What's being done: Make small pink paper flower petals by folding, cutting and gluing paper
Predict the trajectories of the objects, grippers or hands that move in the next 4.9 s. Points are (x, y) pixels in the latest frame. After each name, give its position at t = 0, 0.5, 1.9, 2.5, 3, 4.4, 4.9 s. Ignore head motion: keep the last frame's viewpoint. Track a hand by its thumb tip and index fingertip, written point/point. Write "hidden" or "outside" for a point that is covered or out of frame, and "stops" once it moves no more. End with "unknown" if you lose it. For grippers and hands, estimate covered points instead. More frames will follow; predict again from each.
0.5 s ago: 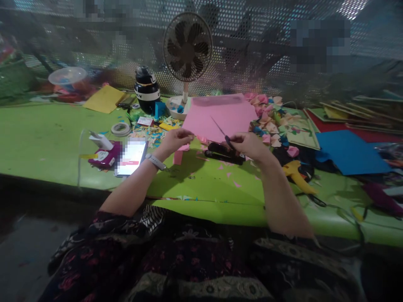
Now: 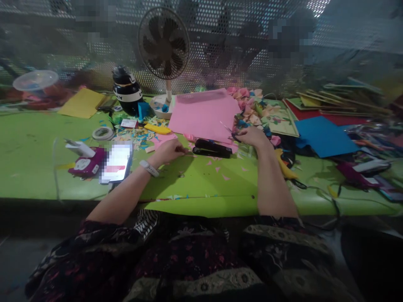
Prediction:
black-handled scissors: (234, 134) (233, 140) stops
thin pink paper strip: (188, 151) (185, 150) (188, 144) (187, 143) (188, 140) (193, 139) (189, 139)
left hand: (184, 154)/(185, 154) (184, 153)/(182, 153) (185, 142)/(189, 141) (189, 140)/(187, 141) (187, 136)/(185, 137) (190, 141)/(190, 141) (179, 125)/(188, 145)
right hand: (233, 137)/(237, 139) (235, 140)/(241, 143) (189, 150)/(189, 152) (188, 153)/(189, 154) (189, 145)/(191, 147) (198, 135)/(198, 136) (196, 142)/(192, 141)

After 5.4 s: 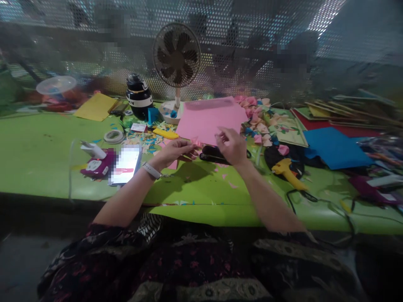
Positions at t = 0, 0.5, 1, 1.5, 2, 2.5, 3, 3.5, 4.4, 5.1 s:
thin pink paper strip: (195, 143) (191, 142) (193, 141) (189, 136) (190, 137) (196, 142) (198, 142) (195, 137) (196, 135) (190, 134)
blue-handled needle tool: hidden hidden hidden hidden hidden (213, 136) (217, 135) (201, 140) (200, 141) (198, 141)
left hand: (197, 146)/(197, 150) (194, 145)/(193, 147) (195, 146)/(195, 149) (189, 142)/(192, 143) (190, 141)/(193, 143) (198, 147)/(201, 148) (198, 145)/(201, 145) (193, 140)/(195, 140) (195, 141)/(195, 140) (190, 135)/(188, 139)
right hand: (218, 136)/(216, 128) (234, 130)/(237, 129) (240, 114)/(240, 117) (218, 141)/(219, 141) (220, 145)/(219, 145) (195, 140)/(201, 140) (200, 136)/(206, 138) (200, 140)/(201, 147) (197, 142)/(198, 150) (193, 146)/(192, 141)

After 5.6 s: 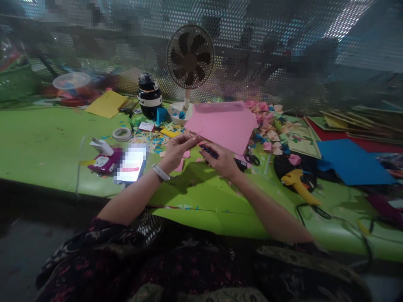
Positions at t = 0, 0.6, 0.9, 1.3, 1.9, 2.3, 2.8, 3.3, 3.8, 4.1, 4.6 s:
thin pink paper strip: (198, 138) (199, 138) (200, 138) (200, 138) (201, 139) (201, 141) (201, 140) (203, 137) (201, 137) (206, 142) (207, 153)
blue-handled needle tool: (207, 147) (207, 146) (207, 148) (206, 146) (207, 147) (207, 147) (208, 147) (208, 147) (220, 143) stops
left hand: (198, 138)/(196, 141) (198, 138)/(197, 139) (198, 139)/(195, 143) (199, 140)/(195, 143) (200, 141)/(196, 144) (201, 141)/(198, 141) (200, 142)/(198, 142) (201, 143)/(197, 144) (192, 133)/(191, 134) (200, 142)/(200, 144) (199, 146)/(201, 147)
right hand: (200, 152)/(199, 145) (203, 149)/(199, 146) (201, 151)/(199, 146) (200, 151)/(199, 146) (200, 151)/(199, 146) (203, 148)/(198, 147) (204, 148)/(200, 148) (204, 148)/(200, 149) (212, 142)/(214, 145) (212, 142)/(212, 146) (206, 150)/(202, 158)

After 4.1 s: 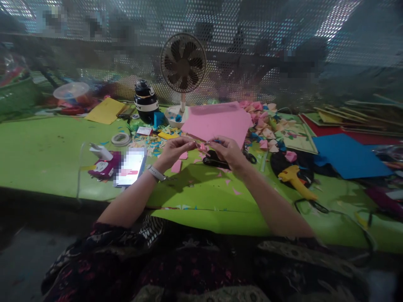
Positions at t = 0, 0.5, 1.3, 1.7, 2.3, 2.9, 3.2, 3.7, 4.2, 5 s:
thin pink paper strip: (201, 143) (202, 153) (205, 148) (205, 148) (201, 143) (200, 141) (201, 137) (202, 138) (199, 135) (199, 136)
blue-handled needle tool: (215, 141) (215, 141) (215, 140) (217, 141) (209, 143) (207, 145) (206, 146) (205, 147) stops
left hand: (195, 143)/(195, 145) (195, 147)/(197, 148) (204, 156)/(206, 151) (203, 151)/(206, 149) (200, 146)/(201, 147) (197, 147)/(198, 147) (199, 148)/(198, 148) (199, 148)/(199, 148) (196, 143)/(195, 146) (195, 141)/(191, 146)
right hand: (207, 142)/(207, 146) (201, 150)/(198, 158) (205, 142)/(208, 145) (207, 140)/(209, 144) (209, 137)/(206, 148) (203, 146)/(203, 153) (203, 147)/(206, 158) (202, 148)/(205, 159) (200, 150)/(199, 149) (198, 150)/(195, 151)

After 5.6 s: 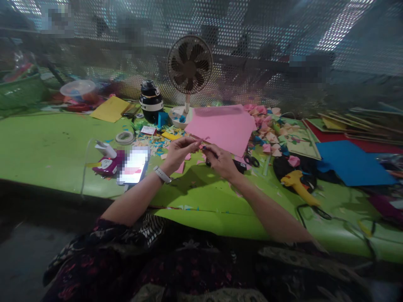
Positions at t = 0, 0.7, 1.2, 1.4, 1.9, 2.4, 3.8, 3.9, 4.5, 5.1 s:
blue-handled needle tool: (207, 148) (206, 149) (205, 149) (205, 148) (206, 149) (206, 149) (192, 158) stops
left hand: (201, 143)/(198, 145) (200, 142)/(197, 145) (200, 143)/(195, 148) (200, 144)/(198, 145) (200, 143)/(195, 148) (201, 145)/(198, 147) (192, 133)/(191, 134) (196, 138)/(195, 138) (202, 151)/(204, 148) (201, 145)/(196, 151)
right hand: (202, 151)/(199, 149) (203, 150)/(198, 149) (201, 152)/(198, 151) (203, 150)/(199, 150) (202, 152)/(199, 148) (202, 152)/(199, 150) (200, 140)/(198, 137) (203, 140)/(199, 137) (205, 150)/(200, 146) (200, 163)/(197, 166)

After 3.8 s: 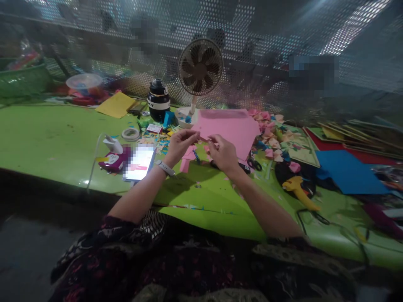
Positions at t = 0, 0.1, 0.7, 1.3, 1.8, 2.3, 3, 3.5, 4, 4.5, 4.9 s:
thin pink paper strip: (204, 138) (206, 140) (209, 149) (206, 147) (209, 158) (210, 160) (214, 154) (197, 132) (191, 127) (191, 128) (196, 134)
left hand: (201, 134)/(199, 135) (205, 139)/(203, 139) (209, 152)/(211, 149) (210, 147)/(204, 152) (213, 158)/(204, 162) (212, 161)/(203, 163) (216, 155)/(206, 163) (199, 131)/(197, 144) (191, 124)/(191, 137) (193, 124)/(192, 137) (199, 130)/(196, 142)
right hand: (208, 142)/(205, 139) (211, 141)/(207, 139) (212, 152)/(207, 148) (206, 164)/(203, 167) (212, 163)/(208, 163) (211, 164)/(209, 167) (213, 157)/(212, 161) (230, 136)/(229, 144) (228, 139)/(229, 136) (212, 152)/(212, 151) (214, 149)/(212, 149)

